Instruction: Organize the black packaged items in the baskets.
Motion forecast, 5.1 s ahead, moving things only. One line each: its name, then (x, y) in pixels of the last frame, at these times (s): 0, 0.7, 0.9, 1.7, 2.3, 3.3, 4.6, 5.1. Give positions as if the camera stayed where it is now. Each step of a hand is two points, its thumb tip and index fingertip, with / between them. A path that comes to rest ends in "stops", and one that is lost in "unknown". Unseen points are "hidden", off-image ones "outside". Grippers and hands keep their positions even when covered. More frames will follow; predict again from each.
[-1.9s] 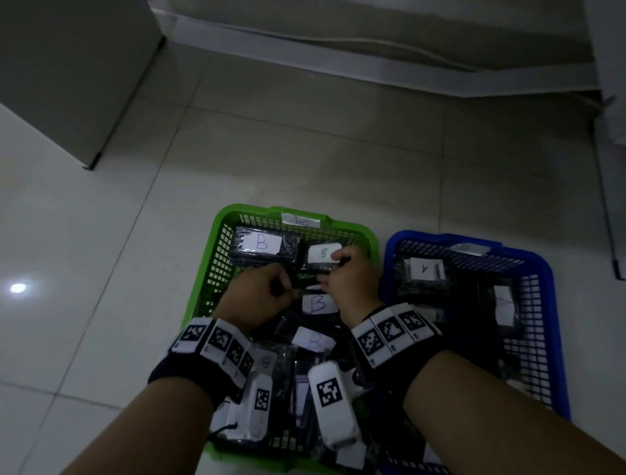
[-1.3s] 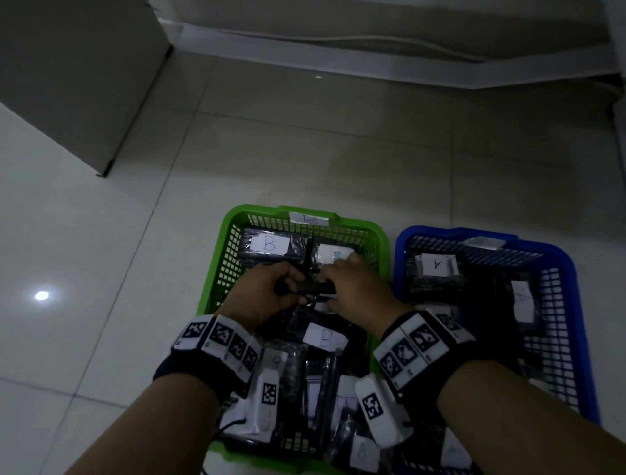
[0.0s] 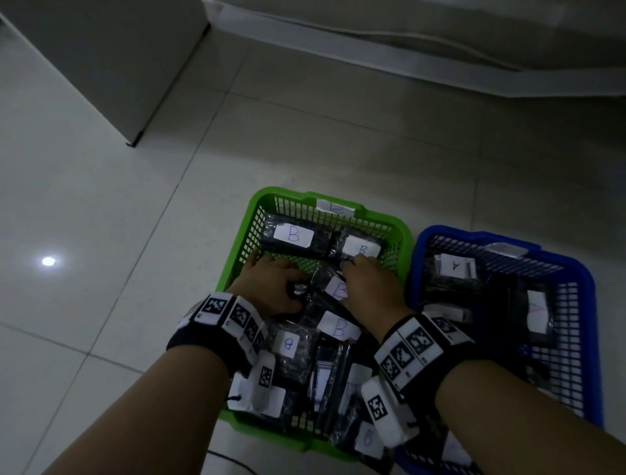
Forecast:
shiny square black packet labelled B: (291, 349) (291, 349) (291, 349) (291, 349) (291, 349) (291, 349) (269, 315) (314, 268)
small crinkled black packet labelled B: (297, 288) (297, 285) (302, 270) (300, 275) (290, 272) (292, 268) (269, 269) (269, 269)
black packet with white B label: (333, 285) (334, 281) (339, 279) (322, 276) (338, 275) (338, 284) stops
oblong black packet with blue B label: (336, 325) (336, 325) (336, 325) (336, 325) (336, 325) (326, 315) hidden (334, 330)
left hand: (304, 304)/(311, 274) (300, 301)/(299, 276) (305, 285)/(303, 258) (289, 268)/(293, 254) (279, 304)/(275, 262) (281, 264)/(279, 248) (252, 289)/(245, 282) (274, 352)/(278, 304)
right hand: (342, 294)/(342, 269) (337, 277)/(338, 267) (314, 309)/(324, 316) (320, 280)/(310, 278) (331, 273)/(341, 266) (321, 320)/(325, 294) (285, 322)/(293, 302) (318, 276)/(322, 270)

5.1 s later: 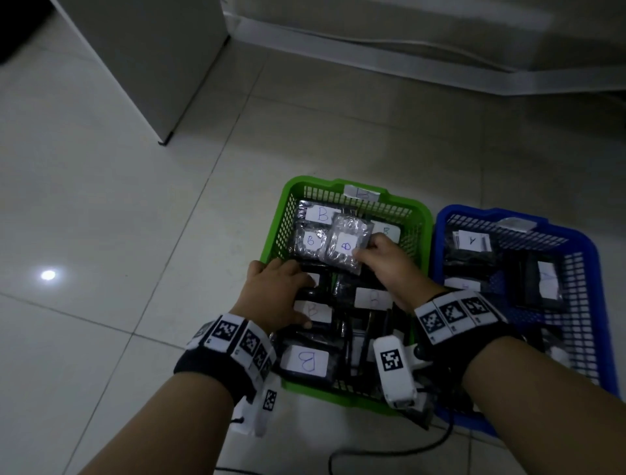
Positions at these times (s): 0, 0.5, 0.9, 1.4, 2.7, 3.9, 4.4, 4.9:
shiny square black packet labelled B: (347, 243) (365, 286) (368, 285) (370, 258) (365, 262) stops
black packet with red B label: (309, 280) (315, 280) (313, 287) (310, 274) (302, 260) stops
narrow black packet with small B label: hidden hidden hidden hidden (298, 312) (372, 338) (348, 297) (309, 321)
left hand: (313, 320)/(313, 279) (326, 305)/(317, 283) (318, 322)/(321, 299) (307, 267)/(316, 254) (296, 366)/(284, 328) (301, 309)/(305, 282) (297, 323)/(316, 325) (288, 322)/(295, 293)
right hand: (350, 250)/(353, 246) (369, 276)/(363, 268) (372, 281)/(366, 261) (382, 260)/(377, 240) (312, 319)/(310, 291) (368, 310)/(358, 299) (359, 275)/(355, 269) (314, 307)/(321, 300)

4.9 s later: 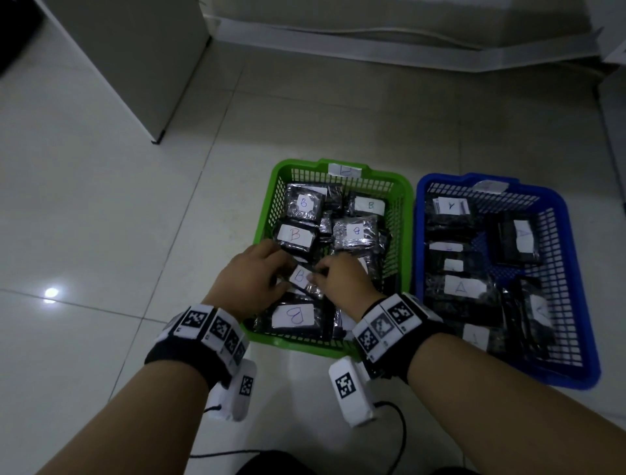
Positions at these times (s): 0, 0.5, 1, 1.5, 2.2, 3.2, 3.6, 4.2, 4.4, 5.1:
narrow black packet with small B label: (303, 279) (311, 283) (323, 294) stops
small black packet labelled B: (413, 351) (413, 351) (413, 351) (413, 351) (413, 351) (408, 288) (401, 287) (357, 257) stops
flat black packet with large B label: (343, 322) (343, 322) (343, 322) (343, 322) (344, 307) (365, 313) (378, 313) stops
left hand: (286, 290)/(291, 265) (294, 295)/(294, 262) (313, 353)/(312, 309) (311, 333)/(315, 307) (353, 289)/(354, 282) (363, 315)/(350, 304) (358, 312)/(361, 298) (319, 290)/(312, 269) (324, 287)/(314, 270) (334, 262)/(341, 245)
right hand: (309, 277)/(315, 271) (378, 269)/(365, 255) (387, 298)/(383, 290) (402, 306)/(384, 303) (395, 303)/(376, 305) (409, 286)/(414, 269) (404, 282)/(408, 263) (367, 253)/(353, 239) (358, 249)/(350, 238) (362, 275)/(367, 243)

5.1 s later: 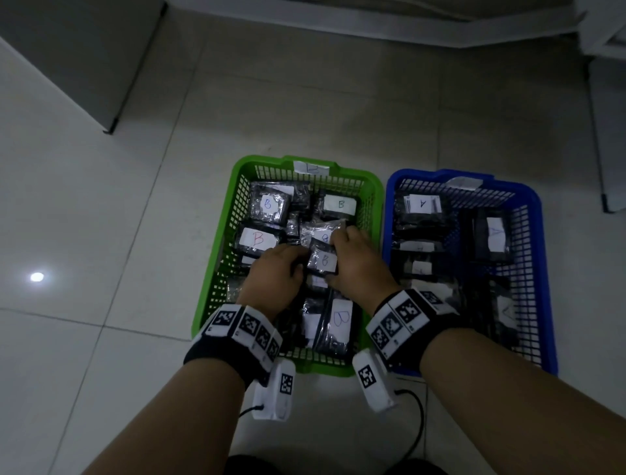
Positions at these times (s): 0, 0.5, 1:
small black packet labelled B: (323, 261) (324, 235) (335, 242)
left hand: (297, 268)/(306, 249) (302, 250)/(302, 215) (273, 257)/(283, 234)
right hand: (327, 280)/(333, 246) (337, 254)/(329, 219) (345, 254)/(352, 216)

